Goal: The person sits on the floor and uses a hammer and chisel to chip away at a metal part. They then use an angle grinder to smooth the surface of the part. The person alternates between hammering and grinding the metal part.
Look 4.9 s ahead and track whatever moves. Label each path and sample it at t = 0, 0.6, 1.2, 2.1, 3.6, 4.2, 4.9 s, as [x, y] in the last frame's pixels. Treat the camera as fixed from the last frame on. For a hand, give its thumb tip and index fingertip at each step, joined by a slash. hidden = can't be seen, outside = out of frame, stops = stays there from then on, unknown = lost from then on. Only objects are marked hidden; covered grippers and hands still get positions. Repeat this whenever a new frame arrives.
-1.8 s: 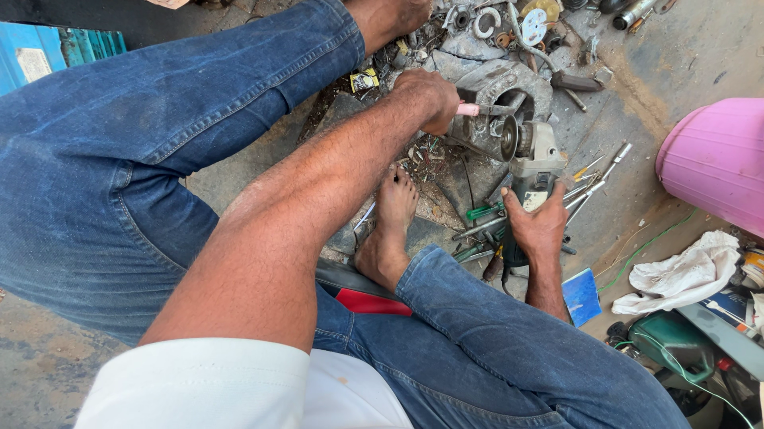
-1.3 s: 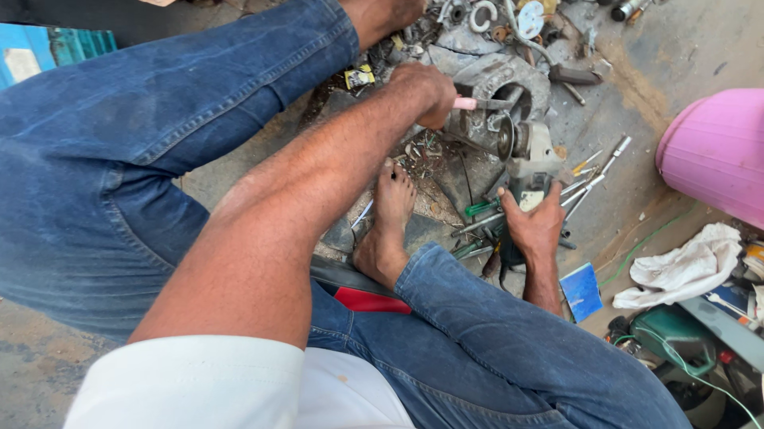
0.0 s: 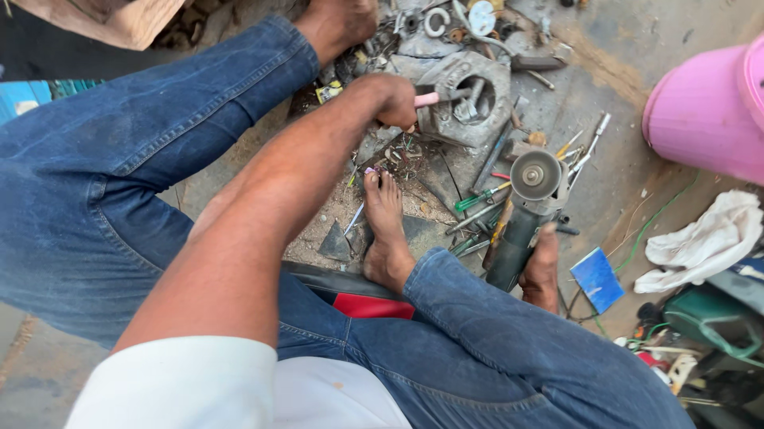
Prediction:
angle grinder: [524, 220] [532, 276] [540, 301] [551, 403] [603, 366] [639, 357] [669, 361]
pliers with pink and red handles: [437, 98] [428, 147] [418, 151] [387, 134] [377, 157] [398, 170] [441, 193]
small silver metal part: [463, 111] [486, 139] [476, 135] [430, 129] [419, 147] [448, 162] [494, 184]
left hand: [406, 128]/[397, 121] [439, 128]/[432, 138] [414, 128]/[414, 150] [381, 159]/[371, 152] [373, 185]/[365, 171] [387, 197]/[395, 178] [416, 231]/[423, 199]
right hand: [531, 227]/[520, 215] [531, 284]/[495, 272] [553, 314]/[511, 294] [547, 388]/[536, 383] [590, 355]/[594, 353] [607, 346]/[623, 357] [487, 219]/[540, 183]

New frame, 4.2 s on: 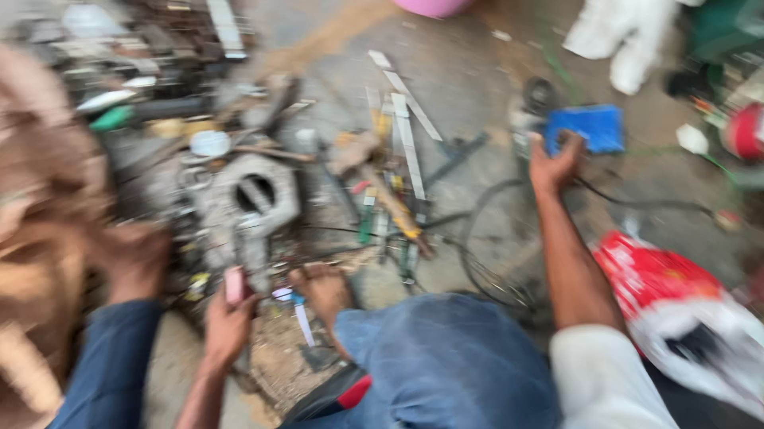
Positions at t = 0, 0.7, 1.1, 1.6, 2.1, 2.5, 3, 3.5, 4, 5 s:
angle grinder: [534, 129] [475, 157] [475, 157] [475, 157] [475, 157] [475, 157] [475, 157] [475, 157] [512, 136] [496, 158]
pliers with pink and red handles: [238, 276] [239, 276] [242, 277] [235, 275] [202, 267] [217, 250] [212, 240] [215, 241] [219, 241] [223, 249]
small silver metal part: [246, 235] [255, 226] [259, 232] [255, 233] [225, 225] [233, 214] [223, 205] [226, 209] [229, 209] [203, 210]
left hand: [255, 297]/[246, 279] [253, 316]/[241, 290] [256, 318]/[239, 279] [249, 300]/[237, 285] [231, 292]/[210, 275] [234, 276]/[216, 264] [238, 264]/[223, 254] [240, 260]/[225, 251] [240, 260]/[228, 253] [257, 265]/[250, 255]
right hand: [523, 143]/[543, 132] [266, 258]/[237, 213] [265, 253]/[254, 208] [277, 254]/[267, 206] [403, 249]/[381, 232] [357, 279]/[340, 263] [397, 304]/[368, 293] [405, 243]/[390, 238] [515, 168]/[543, 153] [491, 182]/[488, 152]

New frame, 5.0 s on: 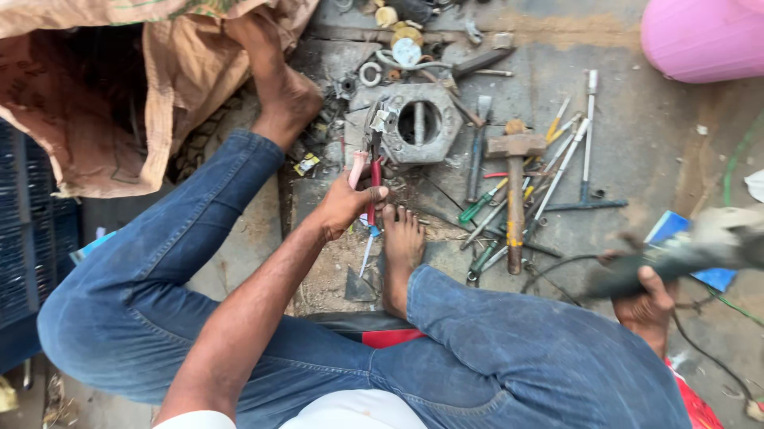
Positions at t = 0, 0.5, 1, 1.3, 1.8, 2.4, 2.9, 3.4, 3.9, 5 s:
angle grinder: [680, 256] [534, 203] [524, 186] [518, 196] [491, 193] [475, 187] [454, 175] [438, 161] [433, 161] [427, 161]
pliers with pink and red handles: [369, 161] [422, 195] [441, 204] [450, 208] [362, 158] [370, 161] [369, 164] [369, 158] [371, 156] [375, 155]
small silver metal part: [381, 120] [431, 155] [448, 169] [464, 173] [388, 139] [393, 144] stops
left hand: [386, 193]/[382, 181] [456, 224]/[447, 209] [480, 240]/[465, 222] [480, 242]/[462, 233] [359, 192]/[351, 171] [356, 194]/[351, 173] [364, 189]/[355, 177] [356, 189]/[355, 168] stops
right hand: [631, 272]/[643, 245] [515, 219]/[518, 193] [576, 192]/[511, 173] [574, 191]/[512, 188] [502, 195]/[493, 187] [524, 170]/[479, 185] [472, 182]/[475, 168] [442, 171]/[473, 145] [436, 168]/[465, 149] [434, 164]/[458, 147]

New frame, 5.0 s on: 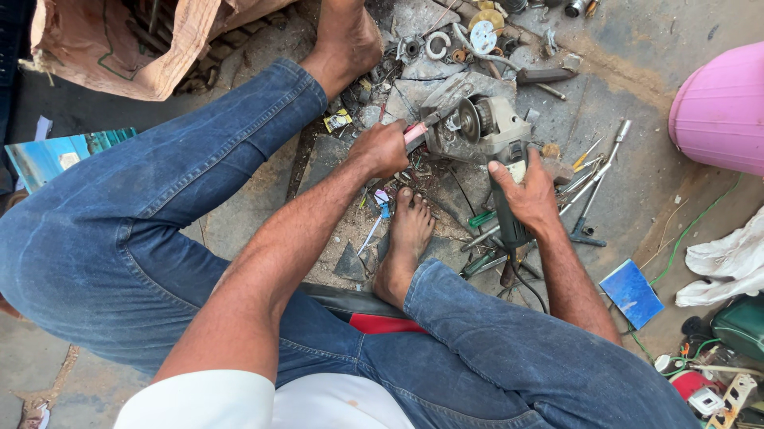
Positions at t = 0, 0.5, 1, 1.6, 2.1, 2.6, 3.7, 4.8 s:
pliers with pink and red handles: [424, 126] [425, 127] [419, 125] [422, 123] [423, 121] [423, 123] [419, 117] [402, 118]
small silver metal part: [454, 123] [456, 125] [453, 121] [453, 119] [454, 117] [454, 119] [450, 117] [438, 115]
left hand: [394, 158]/[398, 135] [394, 158]/[399, 137] [387, 155]/[395, 132] [389, 153]/[394, 133] [391, 152]/[396, 133] [392, 152]/[396, 131] [386, 148]/[392, 129] [370, 148]/[380, 133]
right hand: [493, 165]/[515, 154] [493, 162]/[515, 154] [498, 167]/[521, 157] [492, 167]/[520, 153] [493, 163]/[516, 154] [491, 162]/[516, 150] [495, 170]/[516, 160] [479, 173]/[499, 166]

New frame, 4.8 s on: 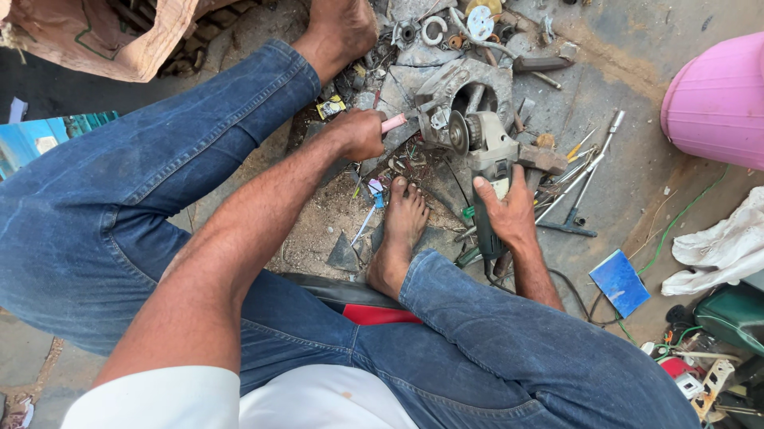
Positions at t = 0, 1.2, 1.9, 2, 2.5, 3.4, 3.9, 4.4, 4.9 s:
right hand: [477, 179]/[497, 173] [474, 174]/[498, 167] [472, 170]/[497, 167] [472, 170]/[497, 167] [473, 169]/[503, 159] [474, 170]/[503, 162] [475, 169]/[501, 165] [476, 168]/[505, 161] [476, 168]/[507, 158]

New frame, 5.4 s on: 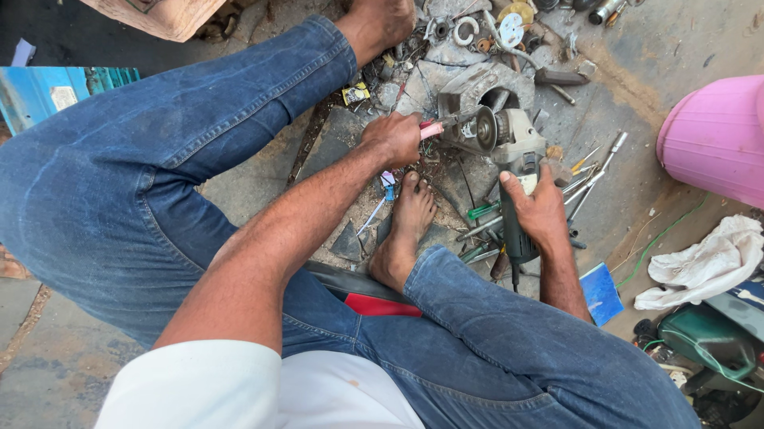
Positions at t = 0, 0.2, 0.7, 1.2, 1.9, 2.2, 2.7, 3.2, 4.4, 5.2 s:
angle grinder: [519, 176] [518, 181] [566, 252] [643, 366] [617, 373] [617, 348] [612, 339] [637, 332] stops
pliers with pink and red handles: [441, 126] [439, 131] [438, 136] [374, 145] [392, 141] [398, 146] [418, 148] [447, 129] [443, 125] [448, 131]
small silver metal part: [469, 129] [467, 132] [477, 135] [455, 133] [426, 132] [427, 140] [455, 130] [485, 120] [483, 120] [490, 128]
flat steel chisel: [541, 122] [541, 122] [541, 122] [541, 122] [541, 122] [541, 122] [541, 122] [541, 122] [536, 185] [636, 220]
left hand: [406, 154]/[409, 132] [407, 158]/[409, 134] [408, 160]/[415, 142] [370, 176]/[371, 157] [389, 174]/[388, 159] [393, 181]/[398, 160] [417, 179]/[411, 161] [441, 159]/[429, 142] [432, 155]/[422, 140] [438, 162]/[429, 139]
right hand: [500, 174]/[532, 169] [504, 182]/[527, 170] [553, 286]/[545, 265] [633, 362]/[658, 339] [610, 367]/[628, 362] [610, 346]/[631, 352] [612, 336]/[621, 342] [735, 331]/[760, 337] [489, 219]/[507, 224] [624, 212]/[652, 217]

